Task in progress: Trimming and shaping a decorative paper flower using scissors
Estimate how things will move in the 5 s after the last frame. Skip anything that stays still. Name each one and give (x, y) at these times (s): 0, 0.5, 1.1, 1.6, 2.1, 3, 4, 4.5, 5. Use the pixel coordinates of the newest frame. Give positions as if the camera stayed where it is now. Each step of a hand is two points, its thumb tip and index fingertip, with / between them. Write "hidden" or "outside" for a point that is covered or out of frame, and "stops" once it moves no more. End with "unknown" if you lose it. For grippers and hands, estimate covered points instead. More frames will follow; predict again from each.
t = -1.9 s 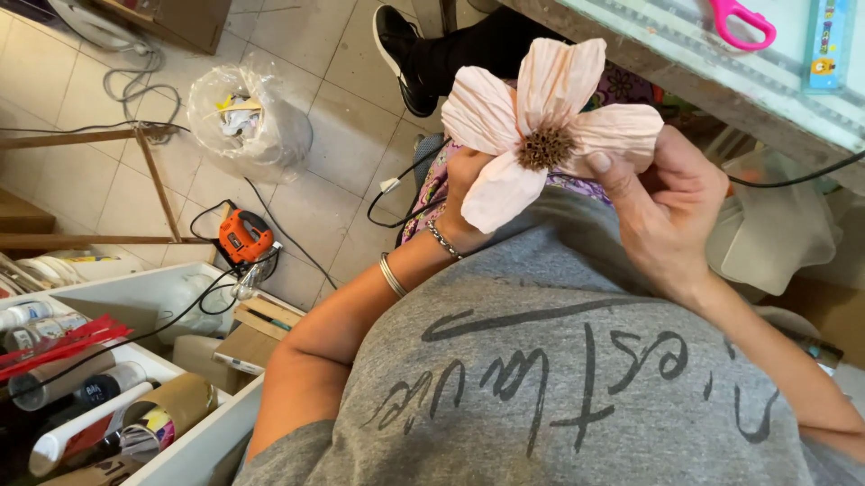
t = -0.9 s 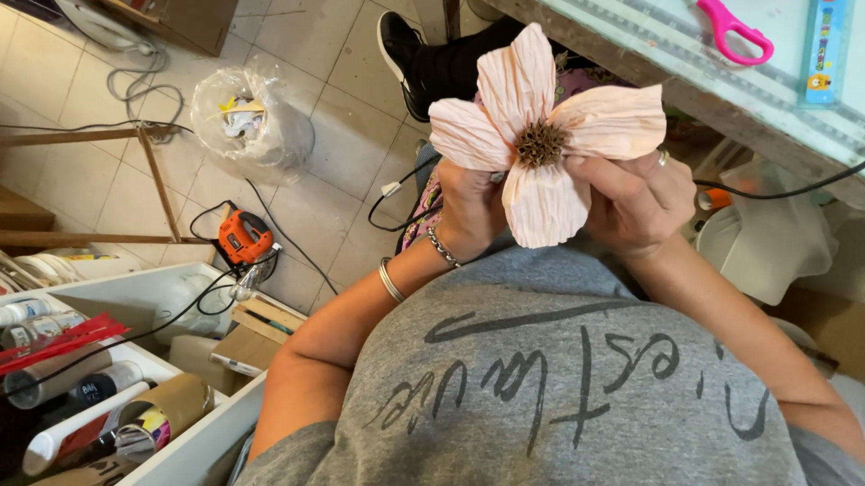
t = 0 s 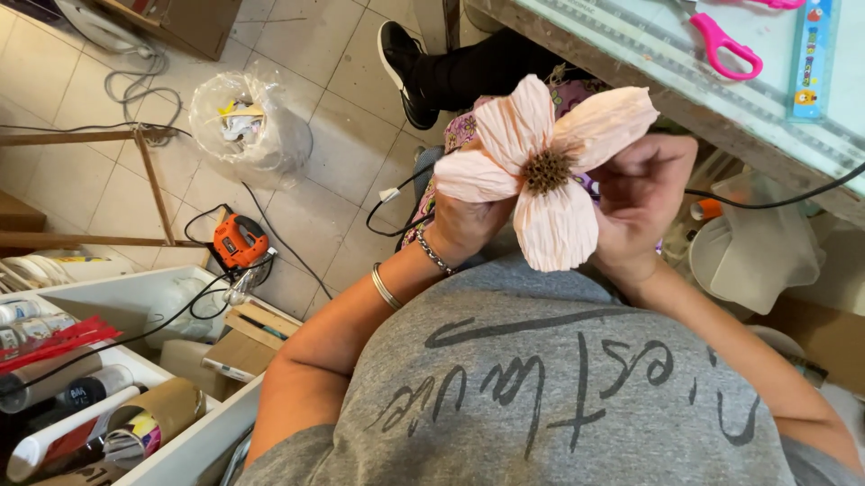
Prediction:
pale pink paper flower: (546, 170) (547, 160) (525, 138) (529, 162) (520, 176) (482, 179) (498, 186) (471, 191) (473, 194)
pink-handled scissors: (714, 27) (714, 27) (714, 27) (714, 27) outside (717, 85) (584, 186) (596, 221) (606, 220)
left hand: (533, 177)/(517, 156) (535, 183)/(533, 149) (498, 143)/(506, 111) (431, 113)/(508, 112) (521, 181)/(545, 148) (471, 177)/(499, 128) (496, 177)/(517, 126) (469, 183)/(497, 148) (473, 189)/(512, 149)
right hand: (578, 194)/(633, 162) (563, 177)/(668, 123) (587, 170)/(569, 143) (582, 144)/(554, 123) (725, 18)/(697, 4) (711, 133)/(699, 51) (572, 280)/(556, 194) (608, 293)/(576, 219) (627, 291)/(582, 216)

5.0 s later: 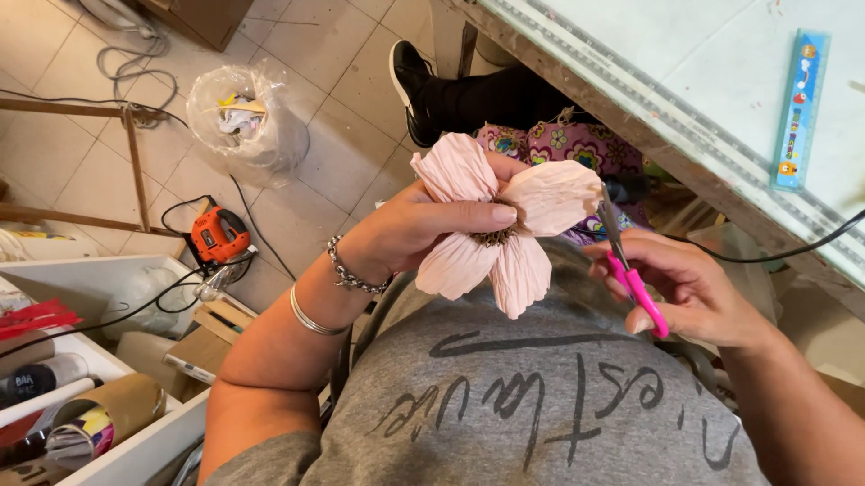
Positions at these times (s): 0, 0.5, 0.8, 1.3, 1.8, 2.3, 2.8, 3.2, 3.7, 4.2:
pale pink paper flower: (503, 223) (506, 223) (505, 225) (504, 225) (506, 226) (508, 232) (504, 227) (486, 226) (474, 224) (485, 230)
left hand: (507, 218)/(543, 185) (512, 211)/(545, 184) (511, 212)/(544, 186) (508, 215)/(541, 184) (510, 215)/(543, 183) (520, 220)/(552, 195) (514, 219)/(545, 189) (506, 219)/(544, 205) (495, 220)/(536, 209) (510, 232)/(551, 219)
right hand: (630, 328)/(591, 253) (612, 326)/(581, 244) (610, 326)/(581, 250) (616, 328)/(584, 253) (620, 325)/(590, 257) (623, 321)/(584, 256) (609, 315)/(580, 255) (613, 322)/(584, 262) (622, 326)/(586, 276) (639, 330)/(578, 273)

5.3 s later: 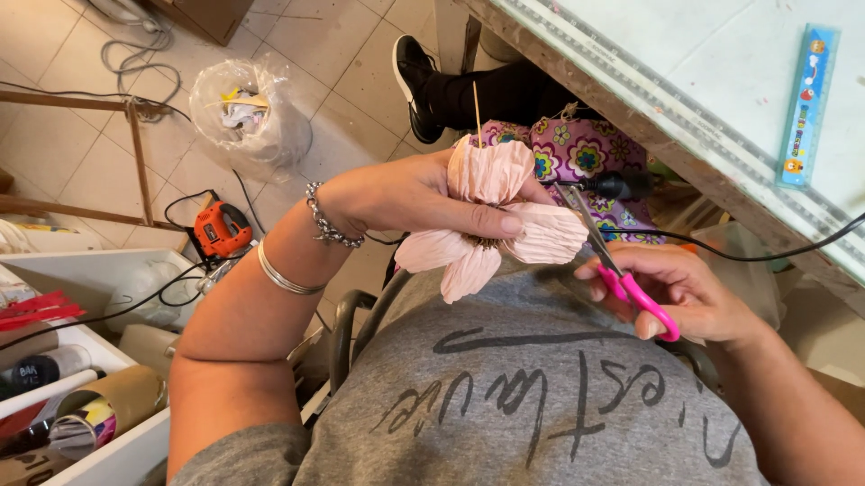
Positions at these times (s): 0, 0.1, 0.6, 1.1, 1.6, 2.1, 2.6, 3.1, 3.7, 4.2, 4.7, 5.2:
pale pink paper flower: (488, 225) (487, 226) (488, 236) (533, 225) (531, 207) (528, 192) (506, 186) (527, 205) (517, 193) (553, 248) (548, 245) (536, 245)
pink-handled scissors: (610, 266) (610, 267) (652, 246) (647, 123) (678, 133) (683, 135) (684, 128) (729, 109) (792, 105) (742, 148) (736, 164) (668, 188)
left hand: (516, 230)/(556, 215) (514, 233)/(554, 221) (513, 225)/(509, 240) (539, 200)/(563, 199) (527, 165)/(509, 177) (507, 152)/(533, 142) (502, 152)/(511, 123) (500, 208)/(500, 197) (486, 208)/(498, 175) (516, 211)/(543, 203) (550, 186)/(524, 186) (537, 171)/(520, 175)
right hand: (644, 331)/(582, 278) (646, 330)/(584, 279) (638, 303)/(636, 261) (569, 168)/(626, 124) (585, 157)/(657, 128) (595, 154)/(655, 132) (595, 149)/(656, 124) (622, 141)/(696, 106) (749, 176)/(752, 97) (621, 200)/(694, 163) (620, 198)/(688, 173) (630, 240)/(639, 176)

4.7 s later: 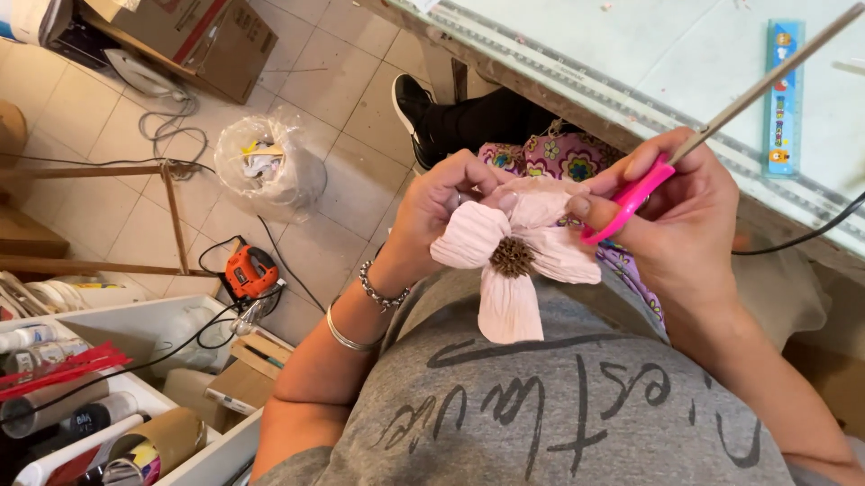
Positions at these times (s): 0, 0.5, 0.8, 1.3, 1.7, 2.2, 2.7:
pale pink paper flower: (514, 255) (504, 257) (509, 259) (509, 259) (497, 256) (459, 256) (438, 264)
pink-handled scissors: (670, 162) (630, 189) (589, 223) (588, 221) (592, 235) (600, 254) (601, 264)
left hand: (511, 201)/(487, 203) (497, 188)/(481, 193) (508, 187)/(492, 192) (505, 190)/(488, 197) (500, 192)/(482, 195) (479, 194)/(458, 194) (452, 225)/(449, 206)
right hand: (572, 204)/(629, 175) (600, 243)/(606, 181) (581, 285)/(578, 225) (566, 283)/(573, 230) (573, 288)/(576, 236) (587, 290)/(584, 260) (595, 300)/(587, 275)

